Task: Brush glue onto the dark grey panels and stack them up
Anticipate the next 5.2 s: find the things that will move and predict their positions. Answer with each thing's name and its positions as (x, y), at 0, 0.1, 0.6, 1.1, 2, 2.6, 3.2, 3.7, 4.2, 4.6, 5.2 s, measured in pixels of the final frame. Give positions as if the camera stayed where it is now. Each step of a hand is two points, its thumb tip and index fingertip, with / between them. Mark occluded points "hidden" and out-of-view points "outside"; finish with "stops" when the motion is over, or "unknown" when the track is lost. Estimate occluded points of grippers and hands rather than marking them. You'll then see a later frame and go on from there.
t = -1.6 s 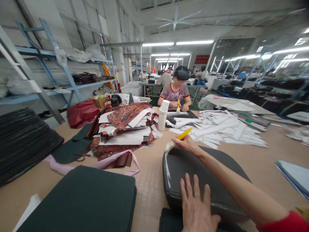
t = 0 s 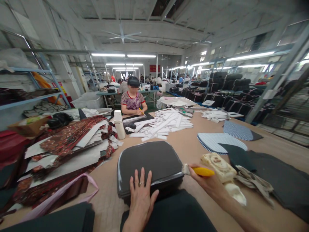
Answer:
yellow-handled glue brush: (198, 171) (203, 174) (140, 178) (165, 172) (204, 162) (212, 162) (254, 221) outside outside outside outside
dark grey panel: (149, 164) (149, 164) (149, 164) (149, 164) (153, 162) (162, 164) (180, 222) outside outside stops
left hand: (153, 189)/(151, 172) (145, 181)/(145, 169) (117, 182)/(126, 168) (133, 189)/(135, 179) (126, 188)/(136, 181) (149, 183)/(140, 176) outside outside outside outside outside
right hand: (188, 167)/(188, 168) (190, 171)/(188, 169) (132, 179)/(135, 183) unknown

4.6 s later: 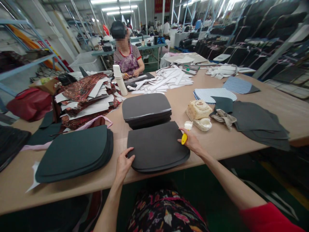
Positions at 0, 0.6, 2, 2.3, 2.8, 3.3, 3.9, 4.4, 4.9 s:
yellow-handled glue brush: (186, 134) (185, 133) (184, 141) (184, 141) (184, 142) (185, 141) (187, 144) (170, 139) (166, 137)
left hand: (134, 155)/(133, 148) (134, 155)/(135, 148) (133, 158)/(134, 150) (133, 159)/(134, 151) (133, 159)/(133, 151) (132, 160)/(133, 151) (139, 155)/(142, 151) (160, 142)/(155, 132) (144, 143)/(140, 134)
right hand: (179, 140)/(179, 130) (180, 140)/(178, 130) (177, 145)/(178, 140) (177, 145)/(178, 141) (176, 145)/(178, 141) (177, 145)/(179, 141) (179, 148)/(178, 143) (165, 144)/(162, 138) (160, 141)/(158, 136)

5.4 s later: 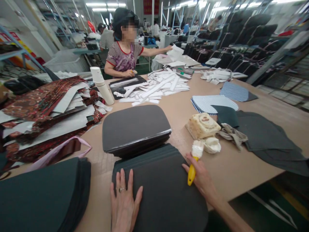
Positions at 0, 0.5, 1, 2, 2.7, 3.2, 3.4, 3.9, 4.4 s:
yellow-handled glue brush: (195, 162) (180, 174) (157, 194) (142, 193) (205, 173) (150, 118) (101, 126) (95, 110) (110, 101)
dark green panel: (34, 198) (14, 219) (15, 225) (124, 198) (158, 182) (155, 164) stops
left hand: (136, 186)/(131, 172) (54, 223)/(42, 214) outside outside outside/(103, 227) (138, 158)/(133, 143) (140, 150)/(134, 137) stops

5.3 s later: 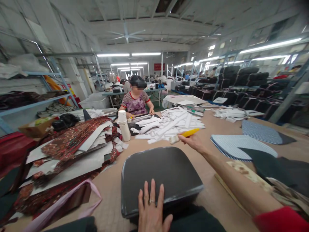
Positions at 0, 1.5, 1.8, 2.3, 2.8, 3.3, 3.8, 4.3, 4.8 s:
yellow-handled glue brush: (185, 135) (145, 202) (156, 203) (228, 192) (129, 196) (131, 150) (142, 145) (204, 138) (205, 158)
left hand: (164, 212)/(163, 187) (116, 194)/(120, 177) (122, 197)/(130, 188) (128, 201)/(139, 191) (157, 208)/(160, 192) (158, 202)/(163, 197) (165, 210)/(163, 193) (153, 204)/(160, 188) (150, 209)/(159, 202)
right hand: (180, 137)/(180, 139) (133, 203)/(137, 199) (140, 204)/(144, 202) (204, 186)/(208, 187) (115, 210)/(119, 207) (123, 152)/(127, 152) (139, 147)/(141, 148) (195, 138)/(192, 137) (200, 165)/(192, 155)

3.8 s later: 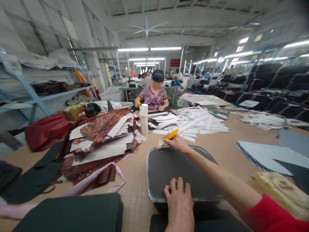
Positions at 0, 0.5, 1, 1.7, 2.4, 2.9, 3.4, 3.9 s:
yellow-handled glue brush: (168, 137) (242, 139) (242, 160) outside outside outside outside outside
dark grey panel: (182, 171) (182, 171) (192, 173) (230, 157) outside outside outside outside
left hand: (192, 202)/(188, 186) (180, 193)/(186, 180) (179, 197)/(187, 193) (163, 219)/(128, 189) outside outside outside outside
right hand: (166, 138)/(166, 140) (232, 138)/(225, 137) (235, 167)/(226, 155) outside/(307, 172) outside outside outside outside

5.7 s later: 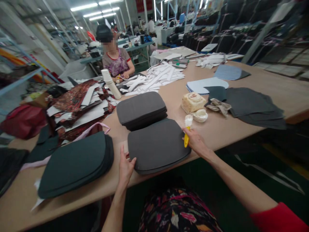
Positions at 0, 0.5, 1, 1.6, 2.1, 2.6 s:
yellow-handled glue brush: (187, 131) (183, 137) (184, 138) (183, 138) (185, 140) (188, 138)
dark grey panel: (157, 144) (157, 147) (156, 147) (155, 148) (158, 151) (158, 143)
left hand: (136, 157)/(122, 146) (134, 160)/(121, 148) (134, 161)/(123, 148) (130, 162)/(136, 152) (131, 165)/(138, 157) (149, 143)/(148, 137)
right hand: (184, 138)/(180, 131) (178, 143)/(178, 139) (178, 143)/(179, 139) (178, 144)/(178, 140) (180, 144)/(178, 139) (183, 143)/(181, 140)

